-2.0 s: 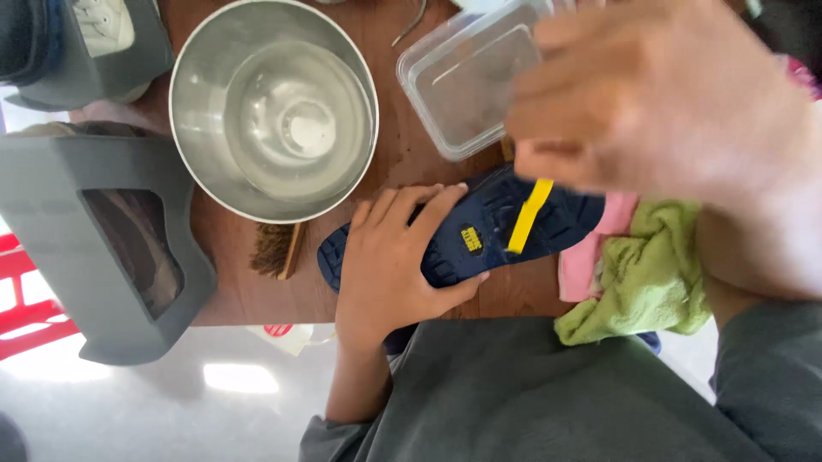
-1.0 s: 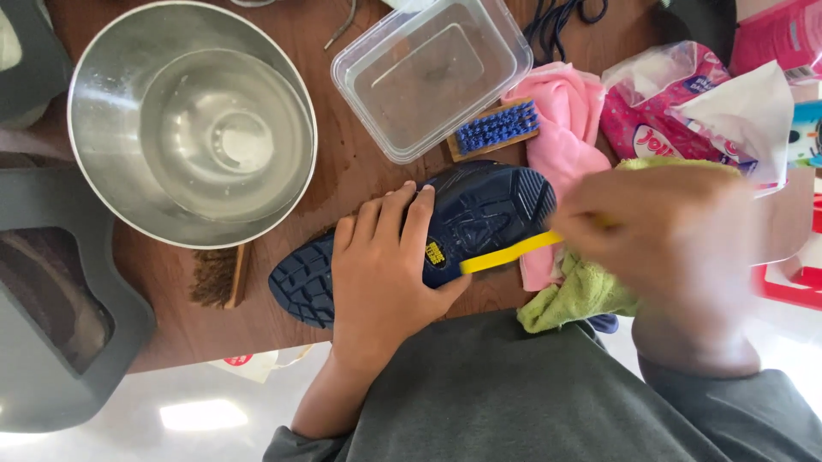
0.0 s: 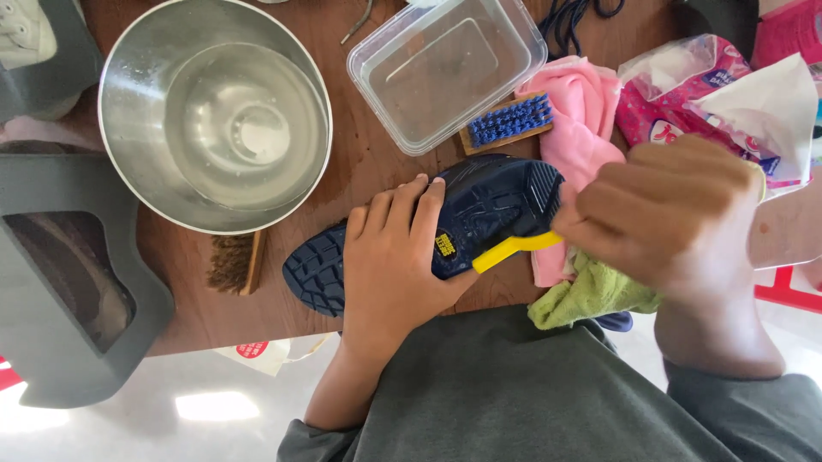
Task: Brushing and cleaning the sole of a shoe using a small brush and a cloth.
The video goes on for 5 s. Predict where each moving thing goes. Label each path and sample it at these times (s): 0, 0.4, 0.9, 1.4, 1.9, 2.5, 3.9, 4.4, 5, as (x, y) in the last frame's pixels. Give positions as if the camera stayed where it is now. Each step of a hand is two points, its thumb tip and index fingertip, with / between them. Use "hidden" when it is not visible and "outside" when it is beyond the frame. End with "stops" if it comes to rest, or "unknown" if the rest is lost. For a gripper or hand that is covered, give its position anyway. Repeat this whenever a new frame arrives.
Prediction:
navy shoe with yellow sole label: (438, 235) (440, 236) (441, 230) (440, 230) (444, 243) (509, 249) (538, 229) (549, 224) (573, 194)
small yellow-handled brush: (550, 240) (572, 208) (515, 226) (573, 179) (614, 137) (612, 129) stops
light green cloth: (601, 285) (601, 285) (601, 285) (601, 285) (601, 285) (739, 232) (688, 185) (776, 250) (679, 274)
left hand: (483, 259)/(441, 187) (485, 261)/(442, 188) (482, 257)/(441, 184) (481, 257)/(442, 184) (481, 261)/(445, 194) (528, 271)/(481, 204) (557, 257)/(525, 190) (563, 268)/(554, 172) (582, 325)/(564, 256)
right hand: (601, 164)/(617, 216) (589, 135)/(617, 180) (549, 132)/(572, 188) (619, 102)/(640, 167) (644, 143)/(646, 150) (611, 249)/(608, 228) (562, 258)/(578, 201) (707, 314)/(690, 324) (652, 244)/(658, 216)

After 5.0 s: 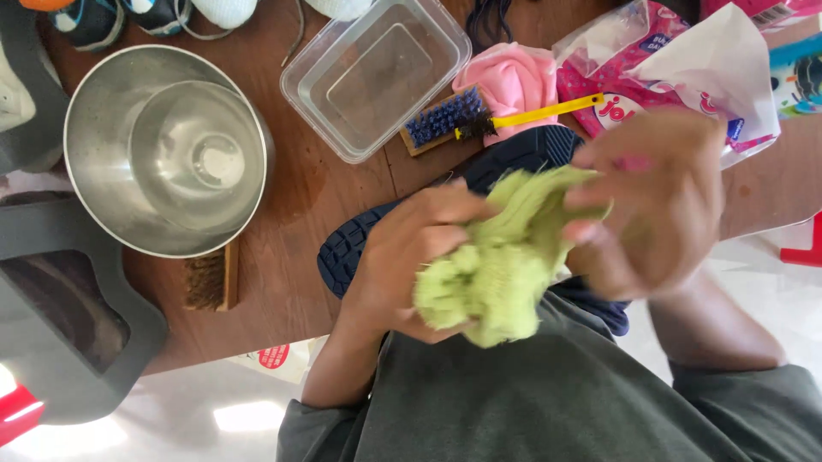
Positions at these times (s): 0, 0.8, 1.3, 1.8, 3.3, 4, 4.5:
navy shoe with yellow sole label: (465, 186) (472, 215) (460, 204) (470, 214) (482, 195) (499, 193) (494, 195)
light green cloth: (503, 257) (356, 313) (488, 254) (341, 305) (480, 270) (476, 262) (501, 234)
left hand: (478, 313)/(472, 246) (344, 337)/(254, 280) (499, 267)/(465, 228) (373, 274)/(319, 262) (540, 293)/(540, 255) (520, 283)/(519, 245) (550, 232)/(552, 211)
right hand: (555, 226)/(563, 197) (556, 220)/(499, 169) (558, 199)/(509, 179) (552, 184)/(506, 176) (596, 177)/(578, 169) (614, 208)/(583, 183) (612, 215)/(581, 190)

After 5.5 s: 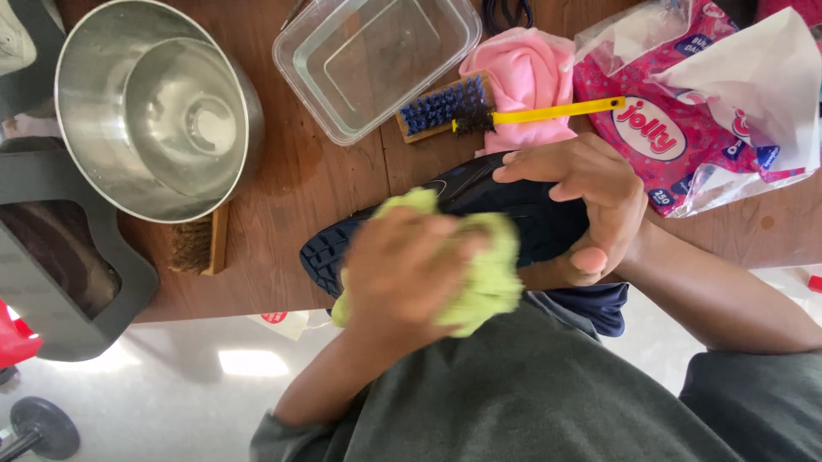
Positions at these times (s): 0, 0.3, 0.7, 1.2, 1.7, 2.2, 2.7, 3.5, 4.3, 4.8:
navy shoe with yellow sole label: (452, 212) (448, 231) (443, 236) (440, 238) (434, 244) (432, 246) (432, 251) (429, 237) (410, 229) (415, 231)
light green cloth: (456, 269) (328, 290) (321, 307) (329, 380) (481, 347) (453, 347) (468, 337) (385, 285) (456, 250) (491, 236)
left hand: (500, 287)/(479, 242) (347, 278)/(306, 254) (360, 305)/(279, 263) (337, 405)/(338, 346) (450, 389)/(442, 326) (402, 355)/(402, 323) (427, 369)/(436, 366) (379, 301)/(369, 269) (470, 290)/(460, 263) (495, 293)/(497, 223)
right hand: (579, 270)/(563, 198) (588, 257)/(557, 191) (576, 247)/(551, 189) (569, 245)/(554, 181) (568, 243)/(549, 185) (565, 241)/(550, 184) (562, 262)/(527, 193) (476, 249)/(457, 230) (479, 277)/(503, 177) (594, 319)/(552, 165)

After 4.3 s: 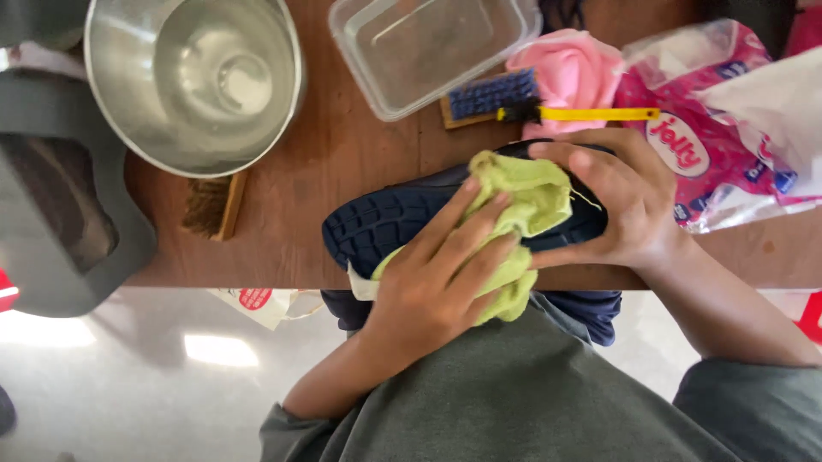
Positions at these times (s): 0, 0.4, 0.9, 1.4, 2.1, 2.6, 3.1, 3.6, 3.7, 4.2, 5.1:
navy shoe with yellow sole label: (456, 205) (482, 200) (502, 181) (481, 195) (473, 211) (481, 216) (485, 218) (484, 215) (483, 212) (480, 206) (449, 224)
light green cloth: (501, 231) (536, 220) (503, 265) (699, 273) (630, 250) (658, 247) (641, 256) (662, 253) (666, 244) (616, 215) (616, 215)
left hand: (519, 269)/(508, 243) (550, 272)/(557, 204) (506, 285)/(488, 206) (501, 234)/(488, 169) (491, 244)/(485, 180) (496, 245)/(492, 183) (507, 257)/(492, 184) (498, 246)/(491, 184) (496, 245)/(492, 183) (494, 239)/(489, 176) (440, 273)/(446, 185)
right hand: (513, 263)/(570, 159) (658, 301)/(634, 146) (542, 246)/(555, 194) (761, 350)/(805, 365) (586, 223)/(602, 217) (599, 267)/(610, 255) (523, 288)/(516, 282) (550, 274)/(552, 282) (569, 268)/(561, 264) (536, 271)/(535, 273) (640, 130)/(647, 86)

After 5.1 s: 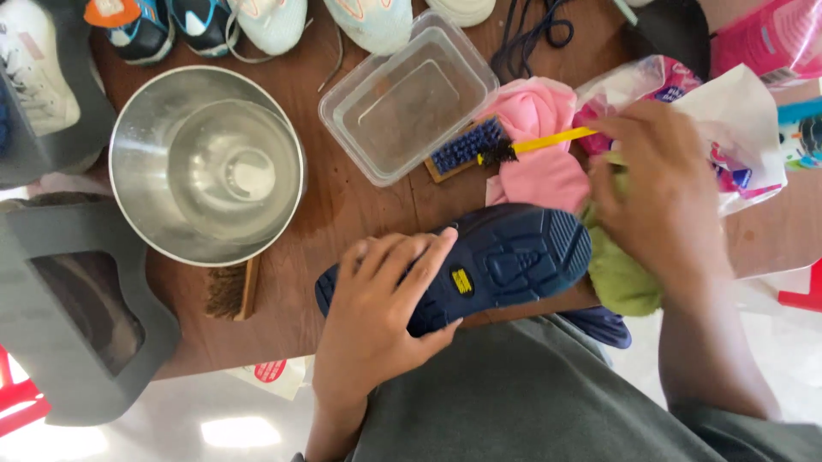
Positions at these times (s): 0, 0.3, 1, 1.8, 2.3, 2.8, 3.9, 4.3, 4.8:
navy shoe with yellow sole label: (457, 267) (458, 266) (403, 268) (361, 258) (363, 261) (397, 249) (420, 247) stops
small yellow-handled brush: (552, 140) (550, 146) (465, 187) (304, 184) (325, 185) (437, 129) (576, 138) (525, 173) (565, 149)
left hand: (457, 313)/(449, 235) (426, 327)/(416, 243) (394, 317)/(321, 238) (381, 306)/(322, 225) (384, 311)/(325, 231) (386, 306)/(347, 243) (472, 264)/(428, 197) stops
right hand: (604, 157)/(601, 121) (562, 151)/(556, 142) (490, 206)/(466, 172) (298, 190)/(287, 180) (327, 186)/(314, 174) (448, 104)/(469, 87) (586, 87)/(581, 106) (541, 127)/(534, 138) (570, 103)/(565, 124)

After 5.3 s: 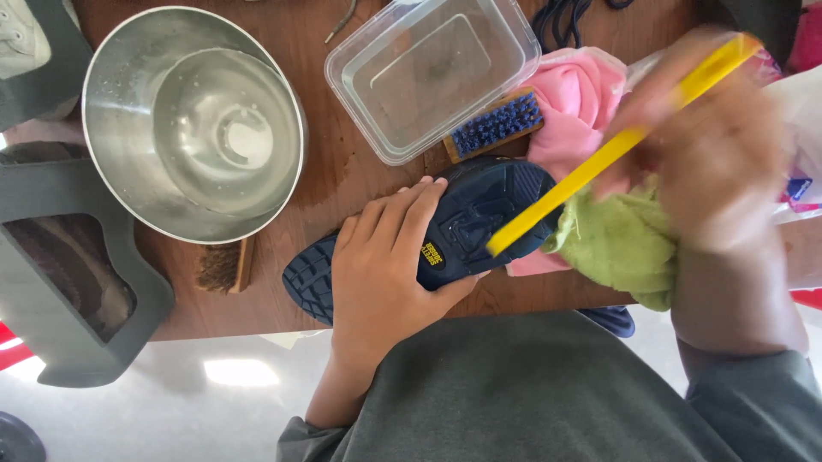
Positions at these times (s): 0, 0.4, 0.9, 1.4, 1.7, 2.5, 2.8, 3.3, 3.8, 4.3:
small yellow-handled brush: (616, 149) (613, 143) (565, 169) (545, 174) (566, 168) (598, 166) (592, 188) (649, 143) (568, 166) (576, 159)
right hand: (641, 96)/(626, 117) (624, 99)/(617, 120) (593, 139)/(589, 136) (579, 135)/(574, 141) (600, 123)/(589, 137) (616, 133)/(602, 149) (613, 158)/(590, 173) (693, 98)/(656, 122) (591, 136)/(592, 137) (594, 132)/(587, 139)

